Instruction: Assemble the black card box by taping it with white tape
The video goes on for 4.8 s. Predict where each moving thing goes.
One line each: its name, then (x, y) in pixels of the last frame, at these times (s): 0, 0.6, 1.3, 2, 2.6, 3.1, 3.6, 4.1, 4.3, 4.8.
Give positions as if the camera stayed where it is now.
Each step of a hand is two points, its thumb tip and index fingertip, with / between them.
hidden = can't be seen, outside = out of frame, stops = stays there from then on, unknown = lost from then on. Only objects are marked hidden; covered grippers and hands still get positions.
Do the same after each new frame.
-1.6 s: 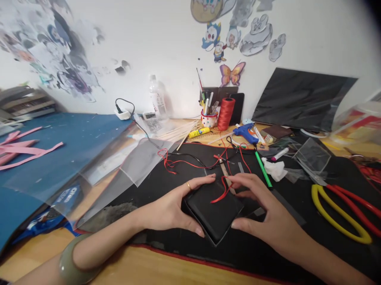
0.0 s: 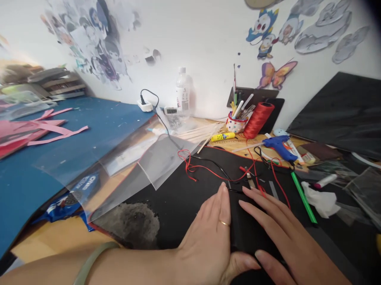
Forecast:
black card box with red cord: (245, 226) (244, 221) (251, 224) (258, 227) (256, 225) stops
left hand: (264, 269)/(234, 188) (258, 267)/(227, 185) (261, 272)/(239, 190) (246, 251)/(238, 197) (248, 258)/(242, 201) (243, 239)/(242, 205) (240, 239)/(240, 206) (240, 236)/(239, 206) (241, 235)/(240, 205) (245, 233)/(241, 206)
right hand: (254, 241)/(240, 203) (246, 241)/(237, 202) (259, 247)/(250, 198) (276, 269)/(275, 227) (267, 252)/(272, 229) (267, 258)/(275, 234) (292, 264)/(300, 272) (339, 219)/(324, 191) (299, 215)/(294, 217) (305, 214)/(293, 218)

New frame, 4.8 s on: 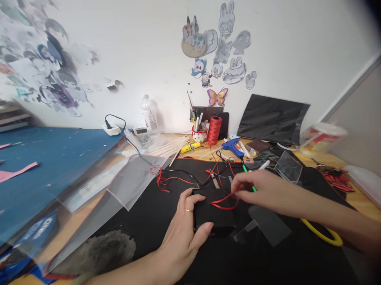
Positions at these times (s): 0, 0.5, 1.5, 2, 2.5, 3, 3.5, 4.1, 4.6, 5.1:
black card box with red cord: (213, 211) (214, 213) (212, 190) (235, 197) (233, 189) (234, 179) (225, 184) (218, 179) (224, 183) (232, 192)
left hand: (206, 221)/(203, 201) (206, 217)/(204, 199) (200, 204)/(197, 165) (233, 255)/(191, 142) (240, 265)/(193, 149) (212, 173)/(201, 145) (216, 182)/(207, 156) (232, 207)/(206, 149) (243, 217)/(206, 147) (218, 220)/(230, 196)
right hand: (239, 192)/(234, 197) (217, 172)/(203, 175) (246, 236)/(249, 136) (261, 247)/(265, 150) (249, 219)/(249, 151) (270, 155)/(229, 151) (255, 156)/(239, 149) (237, 193)/(233, 187) (244, 198)/(240, 204) (247, 204)/(241, 214)

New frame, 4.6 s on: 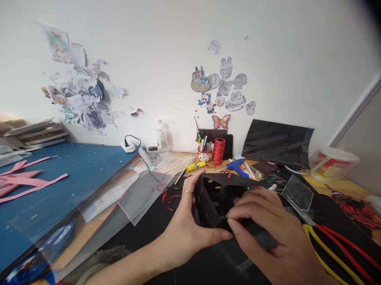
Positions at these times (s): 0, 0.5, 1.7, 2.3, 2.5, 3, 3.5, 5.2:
black card box with red cord: (219, 203) (225, 213) (223, 210) (220, 207) (217, 197) (209, 205) (208, 210) (208, 210)
left hand: (234, 236)/(205, 170) (212, 237)/(221, 214) (221, 240)/(223, 241) (221, 231)/(220, 231) (212, 214)/(210, 214) (202, 214)/(205, 203) (199, 190)/(202, 177) unknown
right hand: (235, 218)/(231, 223) (240, 225)/(234, 234) (232, 233)/(230, 242) (228, 225)/(222, 233) (240, 202)/(232, 197) (239, 201)/(231, 197) (225, 192)/(217, 186) unknown

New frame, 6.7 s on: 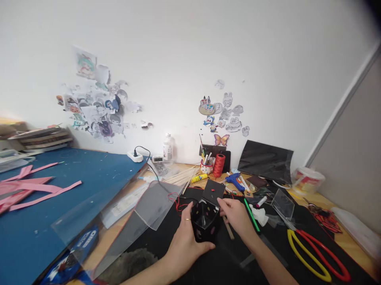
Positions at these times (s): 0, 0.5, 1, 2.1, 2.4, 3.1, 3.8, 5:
black card box with red cord: (206, 217) (193, 203) (179, 199) (214, 210) stops
blue hot glue gun: (235, 180) (235, 180) (235, 180) (235, 180) (235, 180) (239, 163) (240, 162) (203, 177)
translucent plastic sheet: (157, 203) (157, 203) (157, 203) (157, 203) (157, 203) (158, 196) (161, 171) (162, 184)
brown flat stick: (229, 228) (225, 211) (240, 206) stops
left hand: (209, 242)/(192, 203) (196, 216)/(181, 195) (187, 206)/(167, 193) (202, 220)/(193, 204) (197, 213)/(190, 203) (163, 205)/(169, 195) (155, 187)/(153, 180) (148, 201)/(151, 191)
right hand: (219, 196)/(218, 210) (226, 213)/(222, 205) (222, 209)/(217, 206) (233, 204)/(231, 190) (237, 183)/(238, 178) (243, 175)/(245, 169) (246, 173)/(246, 167) (213, 176)/(208, 175)

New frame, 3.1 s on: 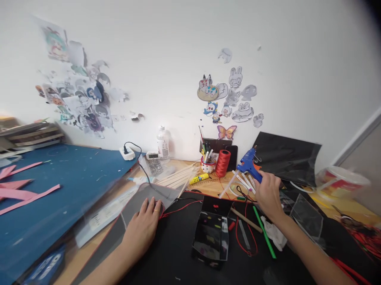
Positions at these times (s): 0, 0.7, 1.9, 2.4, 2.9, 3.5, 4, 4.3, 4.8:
black card box with red cord: (212, 234) (212, 234) (212, 234) (212, 234) (211, 233) (212, 234) (212, 238) (213, 245) (212, 243)
blue hot glue gun: (248, 164) (251, 163) (203, 179) stops
translucent plastic sheet: (148, 203) (150, 173) (149, 192) (137, 219) stops
left hand: (151, 217)/(160, 202) (140, 195)/(139, 185) (127, 216)/(134, 200) (155, 225)/(164, 198) (203, 216)/(201, 217) (175, 211)/(174, 186) (210, 271)/(204, 210) (210, 275)/(206, 219) (210, 276)/(206, 225)
right hand: (254, 179)/(256, 172) (258, 178)/(258, 170) (215, 178)/(210, 176) (242, 188)/(235, 181) (232, 229)/(231, 222) (221, 260)/(233, 221) (226, 263)/(230, 222) (226, 263)/(222, 233) (224, 268)/(218, 237)

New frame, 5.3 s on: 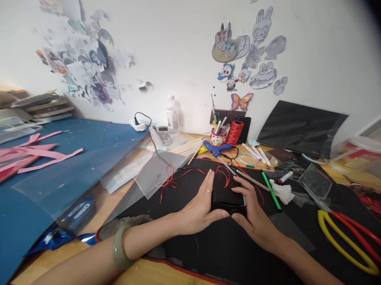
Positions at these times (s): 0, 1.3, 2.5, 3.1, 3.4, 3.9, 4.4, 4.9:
left hand: (229, 216)/(215, 172) (221, 206)/(218, 175) (219, 208)/(218, 178) (220, 208)/(218, 177) (220, 208)/(218, 177) (221, 208)/(217, 175) (221, 205)/(218, 175) (223, 204)/(220, 179)
right hand: (232, 211)/(233, 191) (233, 207)/(242, 177) unknown

